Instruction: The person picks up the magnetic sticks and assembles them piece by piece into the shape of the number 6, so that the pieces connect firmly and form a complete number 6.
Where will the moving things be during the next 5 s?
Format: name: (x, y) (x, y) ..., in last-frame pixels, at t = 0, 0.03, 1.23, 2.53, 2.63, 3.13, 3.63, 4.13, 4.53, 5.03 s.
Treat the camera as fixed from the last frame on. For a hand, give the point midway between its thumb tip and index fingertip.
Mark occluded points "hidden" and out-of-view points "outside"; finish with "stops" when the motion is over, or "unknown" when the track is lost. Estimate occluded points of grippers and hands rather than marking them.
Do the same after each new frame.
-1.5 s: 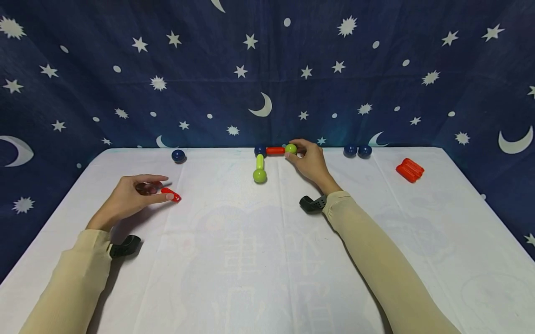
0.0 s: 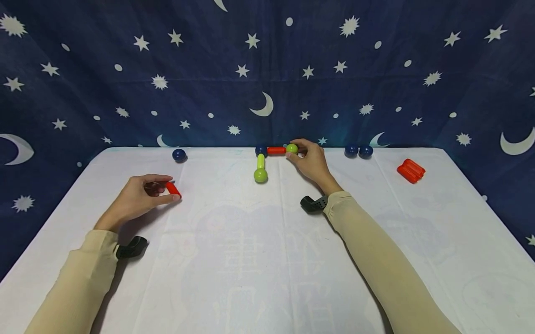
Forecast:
red magnetic stick: (173, 189) (173, 189) (171, 184) (207, 184) (213, 185) (247, 191) (260, 191) stops
left hand: (175, 190) (175, 190) (173, 180) (211, 181) (217, 182) (252, 188) (266, 187) (266, 186) (266, 186) (247, 169)

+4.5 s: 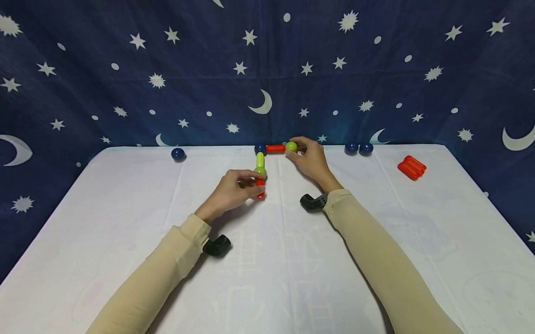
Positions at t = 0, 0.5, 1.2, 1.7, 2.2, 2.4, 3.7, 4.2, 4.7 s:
dark blue magnetic ball: (178, 154) (178, 154) (178, 154) (178, 154) (181, 156) (182, 156) (243, 188) (257, 206) (260, 204)
left hand: (265, 185) (246, 168) (177, 145) (175, 150) (179, 153) (179, 154) (244, 192) (257, 208) (260, 207)

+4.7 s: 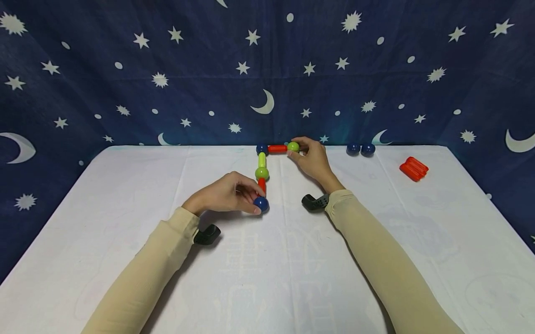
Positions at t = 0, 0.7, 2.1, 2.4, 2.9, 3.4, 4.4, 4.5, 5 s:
left hand: (262, 207) (261, 180) (265, 172) stops
right hand: (292, 146) (291, 146) (292, 147) (291, 146) (291, 146) (305, 144) (390, 144) (398, 144) (421, 149)

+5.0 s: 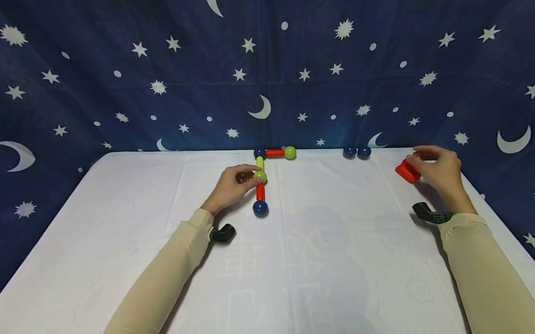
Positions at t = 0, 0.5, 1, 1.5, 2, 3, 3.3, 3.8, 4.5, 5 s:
red magnetic stick: (413, 166) (413, 166) (413, 166) (415, 163) (413, 160) (371, 158) (352, 158) (314, 160) (287, 171) (281, 175)
right hand: (416, 151) (417, 159) (416, 162) (415, 161) (413, 156) (368, 157) (348, 159) (311, 161) (281, 173) (276, 176)

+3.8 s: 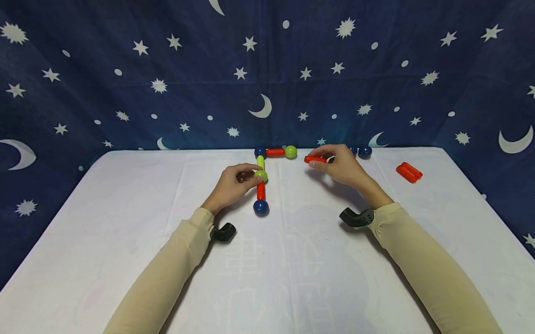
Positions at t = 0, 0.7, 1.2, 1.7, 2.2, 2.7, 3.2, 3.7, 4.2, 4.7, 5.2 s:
red magnetic stick: (315, 160) (287, 170) (282, 174) (280, 176) stops
right hand: (312, 160) (282, 172) (277, 175) (274, 177) (273, 176) (274, 176) (281, 172) (308, 164) (354, 156) (381, 152) (392, 152)

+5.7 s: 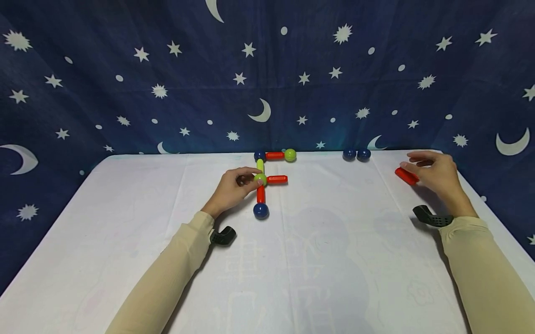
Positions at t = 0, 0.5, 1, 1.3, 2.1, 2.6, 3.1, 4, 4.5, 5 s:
red magnetic stick: (410, 173) (410, 173) (410, 172) (410, 170) (403, 161) (385, 160) (368, 160) (336, 162) (320, 172) (305, 187)
right hand: (408, 159) (412, 165) (412, 170) (411, 169) (401, 159) (384, 159) (366, 161) (331, 163) (316, 174) (300, 190)

